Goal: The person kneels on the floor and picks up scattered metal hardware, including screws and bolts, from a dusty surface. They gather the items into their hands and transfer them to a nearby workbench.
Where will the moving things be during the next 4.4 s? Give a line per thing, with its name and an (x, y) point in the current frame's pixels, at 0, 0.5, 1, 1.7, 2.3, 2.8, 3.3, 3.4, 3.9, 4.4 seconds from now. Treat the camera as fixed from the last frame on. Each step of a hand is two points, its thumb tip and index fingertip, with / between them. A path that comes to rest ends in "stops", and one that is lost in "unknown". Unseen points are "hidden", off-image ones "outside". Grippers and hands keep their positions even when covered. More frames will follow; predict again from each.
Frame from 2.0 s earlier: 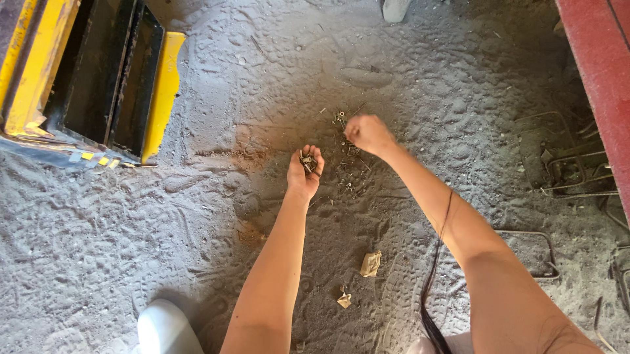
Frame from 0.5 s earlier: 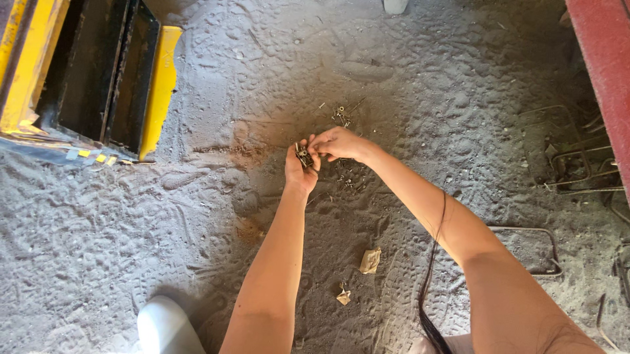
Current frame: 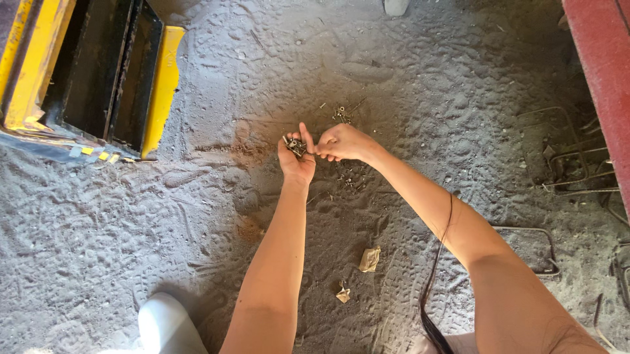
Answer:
handful of metal screws and bolts: (295, 147) (295, 148) (298, 145) (288, 149) (293, 153) (300, 154) (305, 156) stops
left hand: (281, 138)/(291, 135) (281, 139)/(291, 137) (284, 139)/(293, 133) (283, 138)/(286, 141) (287, 141)/(292, 145) (287, 144)/(299, 143) (293, 147)/(302, 145) (293, 146)/(301, 145) (292, 149)/(300, 148) (292, 150)/(306, 143)
right hand: (317, 149)/(319, 153) (308, 157)/(309, 155) (315, 145)/(312, 140) (331, 109)/(330, 109) (339, 135)/(341, 122) (346, 134)/(339, 129) (328, 124)/(326, 122) (337, 131)/(334, 125) (350, 148)/(349, 139) (327, 138)/(323, 129)

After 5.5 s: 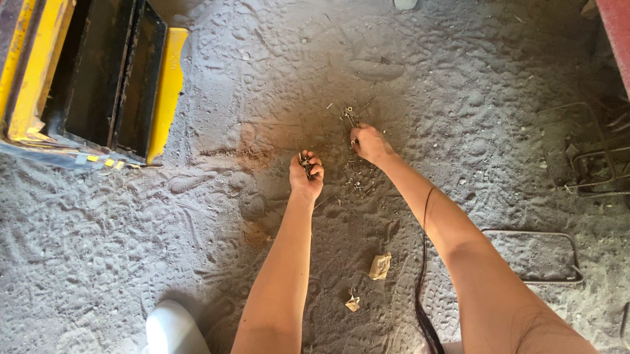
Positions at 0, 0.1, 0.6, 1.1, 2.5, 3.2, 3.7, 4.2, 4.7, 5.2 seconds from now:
handful of metal screws and bolts: (306, 165) (307, 166) (311, 168) (321, 165) (307, 177) (311, 181) stops
left hand: (300, 153)/(305, 152) (298, 155)/(306, 153) (298, 156)/(310, 151) (309, 153)/(323, 148) (295, 167)/(304, 162) (298, 168)/(309, 165) (297, 170)/(308, 166) (300, 170)/(310, 167) stops
right hand: (355, 147)/(354, 139) (358, 149)/(355, 141) (350, 136)/(347, 131) (336, 151)/(330, 143) (354, 163)/(353, 158) (345, 168)/(344, 164) (354, 182)/(352, 176) (363, 189)/(356, 182) (365, 190)/(360, 188) (362, 193)/(359, 185)

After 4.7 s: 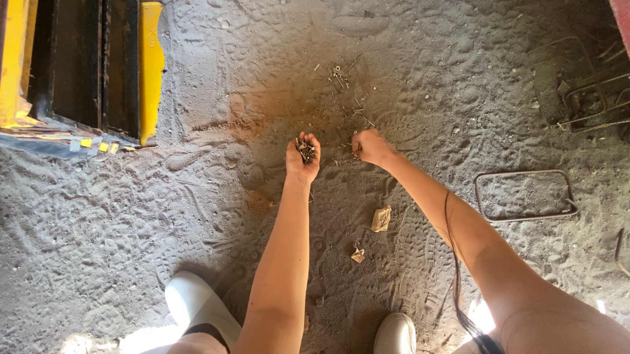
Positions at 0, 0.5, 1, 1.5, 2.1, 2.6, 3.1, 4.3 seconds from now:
right hand: (361, 154)/(356, 153) (358, 158)/(355, 150) (353, 141)/(351, 140) (321, 144)/(315, 137) (359, 153)/(352, 149) (360, 156)/(356, 154) (351, 139)/(348, 137) (347, 132)/(341, 130)

